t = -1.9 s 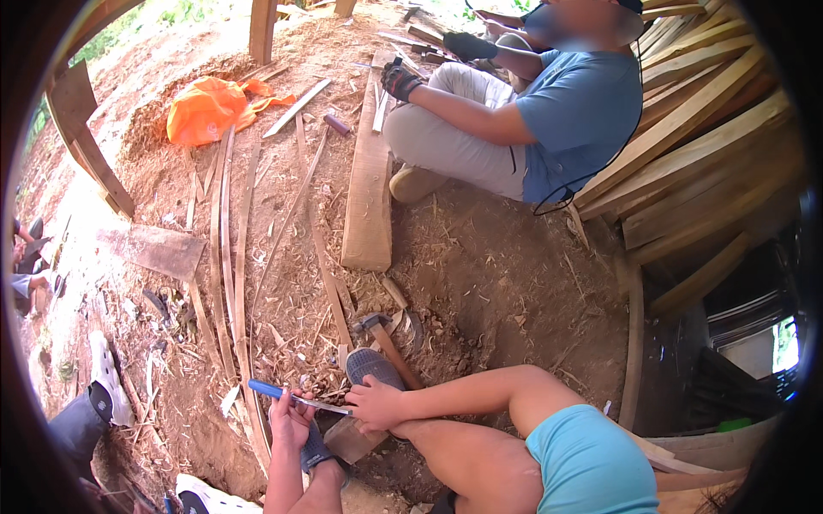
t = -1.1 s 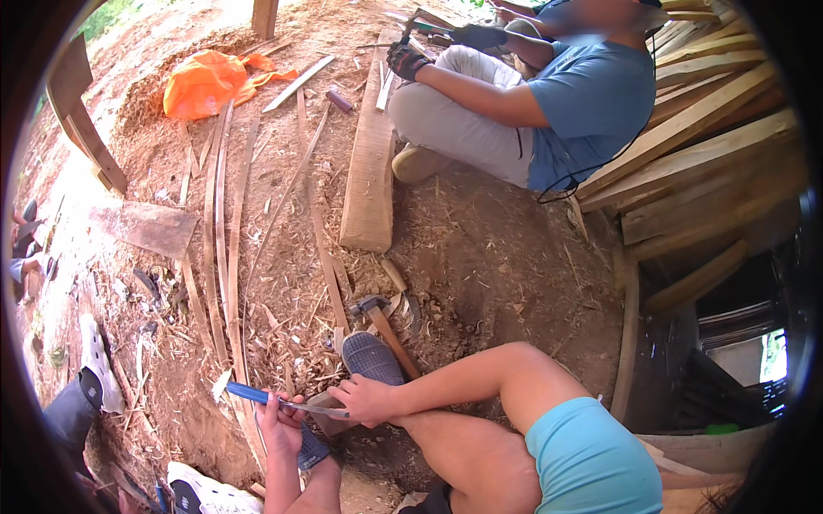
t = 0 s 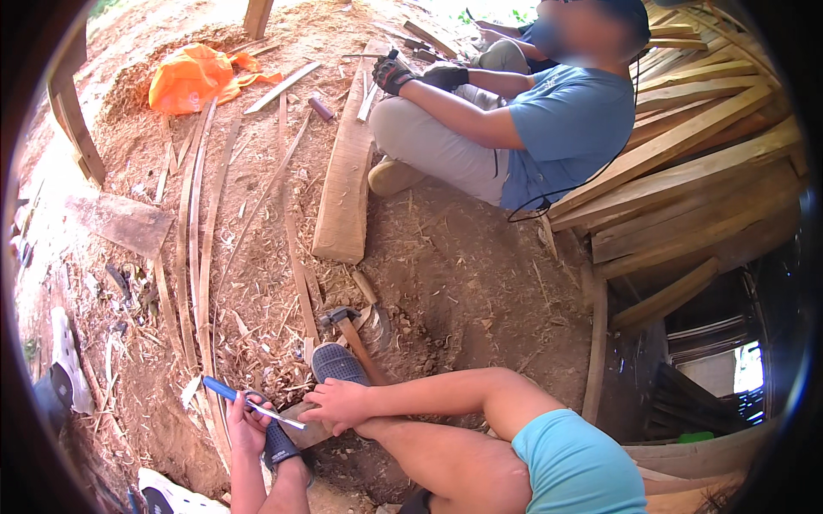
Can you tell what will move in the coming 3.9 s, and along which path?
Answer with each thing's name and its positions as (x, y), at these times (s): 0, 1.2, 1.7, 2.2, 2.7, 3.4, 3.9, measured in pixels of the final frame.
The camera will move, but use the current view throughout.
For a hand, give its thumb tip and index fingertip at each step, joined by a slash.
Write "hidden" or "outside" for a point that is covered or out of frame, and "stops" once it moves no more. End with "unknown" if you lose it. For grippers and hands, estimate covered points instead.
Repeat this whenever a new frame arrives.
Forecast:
right hand: (340, 434)/(301, 418) (337, 420)/(333, 416) (335, 417)/(330, 412) (331, 358)/(335, 359) (351, 368)/(355, 363) (360, 349)/(366, 342) (341, 339)/(352, 340)

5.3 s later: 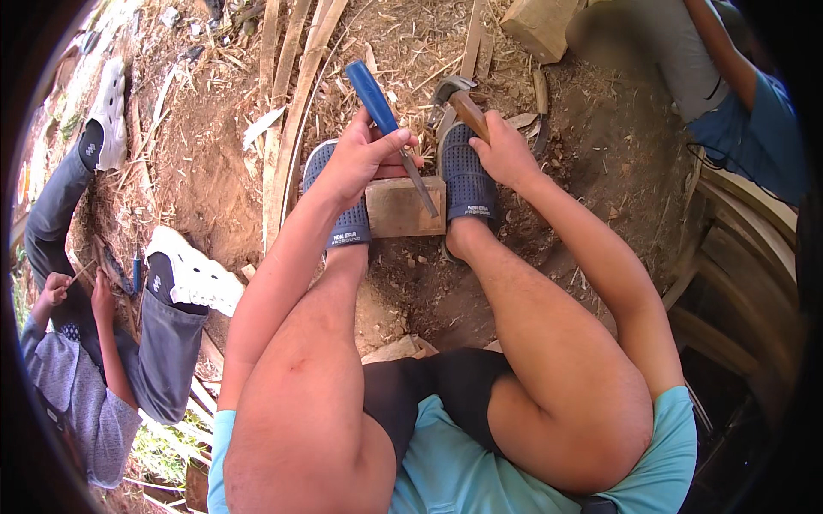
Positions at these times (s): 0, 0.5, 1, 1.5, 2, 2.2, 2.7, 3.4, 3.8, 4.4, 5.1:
blue-handled chisel: (392, 137) (377, 136) (382, 161) (381, 170) (375, 172) (376, 171) (377, 176) (375, 179) (381, 170) (388, 121) (410, 113)
claw hammer with wooden handle: (494, 139) (699, 124) (703, 174) (704, 169) (715, 163) (708, 160) (706, 154) (702, 162) (672, 103) (507, 145) (501, 142)
left hand: (404, 128)/(394, 119) (405, 136)/(394, 122) (384, 145)/(381, 144) (377, 156)/(378, 155) (373, 157)/(371, 160) (374, 159)/(372, 162) (375, 162)/(373, 165) (377, 166)/(372, 166) (383, 157)/(379, 154) (406, 120)/(391, 106) (426, 122)/(415, 101)
right hand: (475, 140)/(490, 127) (474, 148)/(488, 135) (467, 144)/(479, 131) (468, 144)/(480, 131) (468, 144)/(480, 130) (468, 145)/(480, 130) (468, 145)/(482, 131) (468, 145)/(480, 129) (483, 142)/(487, 138) (503, 141)/(505, 135) (500, 142)/(504, 136)

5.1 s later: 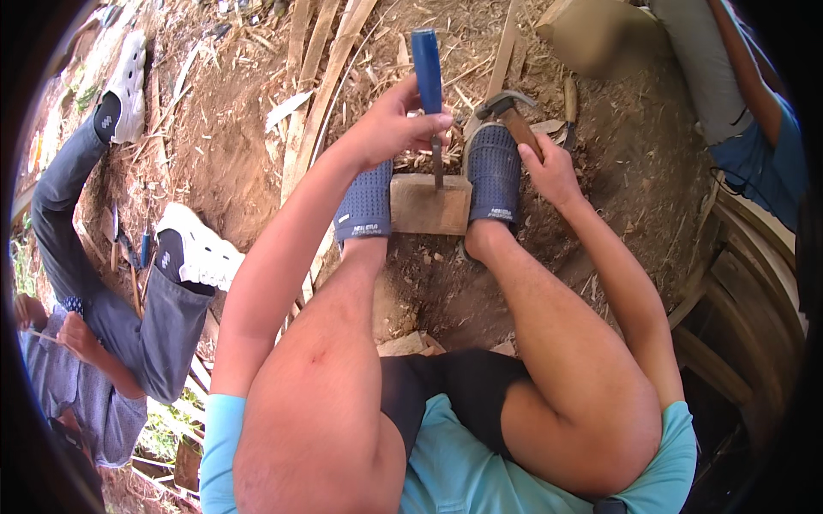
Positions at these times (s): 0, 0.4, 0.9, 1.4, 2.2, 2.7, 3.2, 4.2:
blue-handled chisel: (433, 112) (420, 129) (436, 155) (430, 160) (422, 161) (427, 159) (423, 161) (445, 144)
claw hammer with wooden handle: (535, 152) (521, 172) (517, 165) (518, 167) (518, 169) (518, 168) (516, 167) (539, 171)
left hand: (450, 122)/(438, 100) (428, 143)/(421, 116) (445, 177)/(446, 153) (441, 183)/(440, 166) (438, 180)/(436, 168) (442, 171)/(439, 165) (439, 172)/(436, 164) (465, 154)/(460, 127)
right hand: (520, 147)/(524, 141) (503, 153)/(518, 149) (502, 153)/(518, 150) (500, 155)/(514, 155) (502, 156)/(516, 158) (503, 156)/(517, 158) (501, 157)/(514, 157) (517, 152)/(519, 160)

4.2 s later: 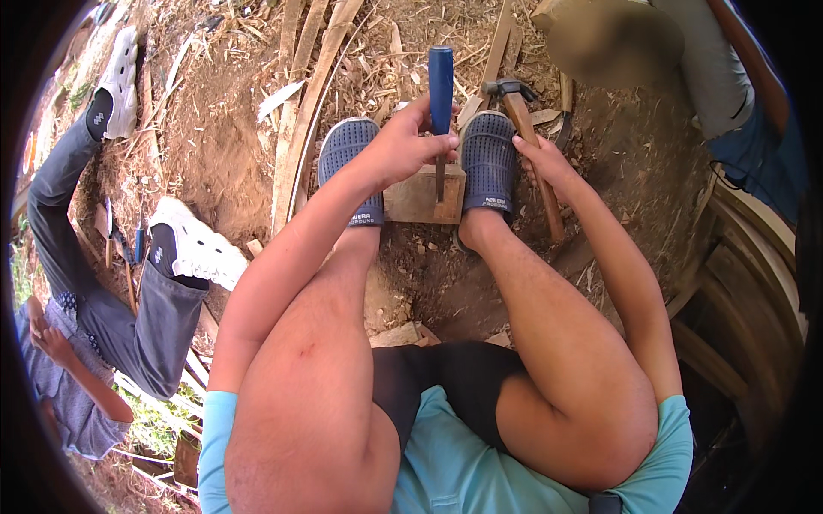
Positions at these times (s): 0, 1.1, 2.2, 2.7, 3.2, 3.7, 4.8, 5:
blue-handled chisel: (440, 128) (446, 117) (454, 127) (485, 147) (464, 126) (460, 134) stops
claw hammer with wooden handle: (536, 159) (555, 131) (561, 83) (607, 49) (579, 63) (584, 60) (578, 71) (594, 46)
left hand: (459, 139)/(455, 112) (465, 118)/(456, 107) (474, 134)/(465, 116) (493, 152)/(494, 120) (481, 143)/(479, 118) (477, 141)/(471, 122) (481, 145)/(475, 129) (480, 145)/(475, 129)
right hand: (514, 139)/(516, 147) (539, 98)/(529, 113) (555, 79)/(554, 67) (600, 59)/(579, 23) (574, 66)/(554, 36) (572, 54)/(557, 23) stops

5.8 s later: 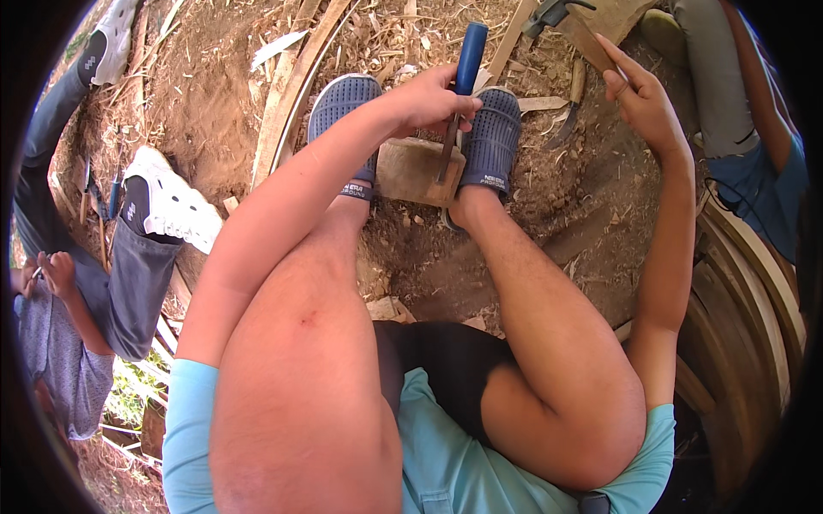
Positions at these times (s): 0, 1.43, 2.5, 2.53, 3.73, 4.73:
blue-handled chisel: (460, 103) (477, 121) (455, 92) (456, 93) (477, 93) (486, 97)
claw hammer with wooden handle: (616, 80) (636, 56) (625, 97) (624, 97) (663, 55) (629, 48)
left hand: (481, 108)/(476, 95) (489, 131)/(489, 107) (479, 98)/(470, 85) (479, 100)/(471, 86) (502, 103)/(493, 82) (504, 105)/(498, 84)
right hand: (606, 71)/(598, 37) (623, 60)/(611, 22) (613, 83)/(609, 48) (613, 83)/(609, 48) (654, 32)/(647, 0) (623, 48)/(611, 15)

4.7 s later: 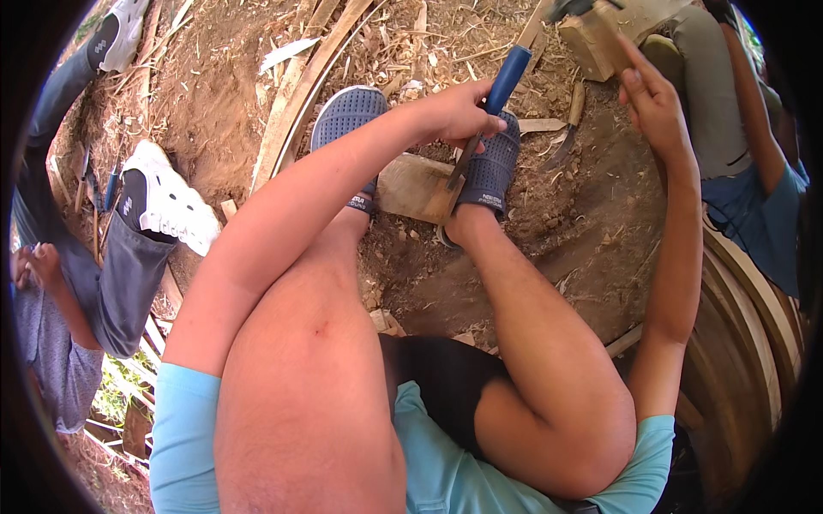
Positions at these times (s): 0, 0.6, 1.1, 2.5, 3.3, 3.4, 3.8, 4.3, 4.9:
claw hammer with wooden handle: (630, 75) (635, 79) (626, 77) (611, 93) (604, 92) (615, 83) (627, 82) (611, 100) (615, 97)
left hand: (506, 126)/(501, 105) (508, 127)/(503, 108) (509, 128)/(505, 108) (511, 132)/(499, 122) (504, 129)/(489, 126) (502, 129)/(487, 125) (499, 127)/(485, 124) (516, 135)/(503, 128) (504, 132)/(494, 126)
right hand: (624, 74)/(615, 42) (625, 80)/(616, 51) (622, 71)/(614, 47) (616, 90)/(607, 65) (610, 92)/(600, 63) (615, 83)/(607, 54) (608, 74)/(601, 46) (607, 97)/(602, 69) (612, 91)/(607, 64)

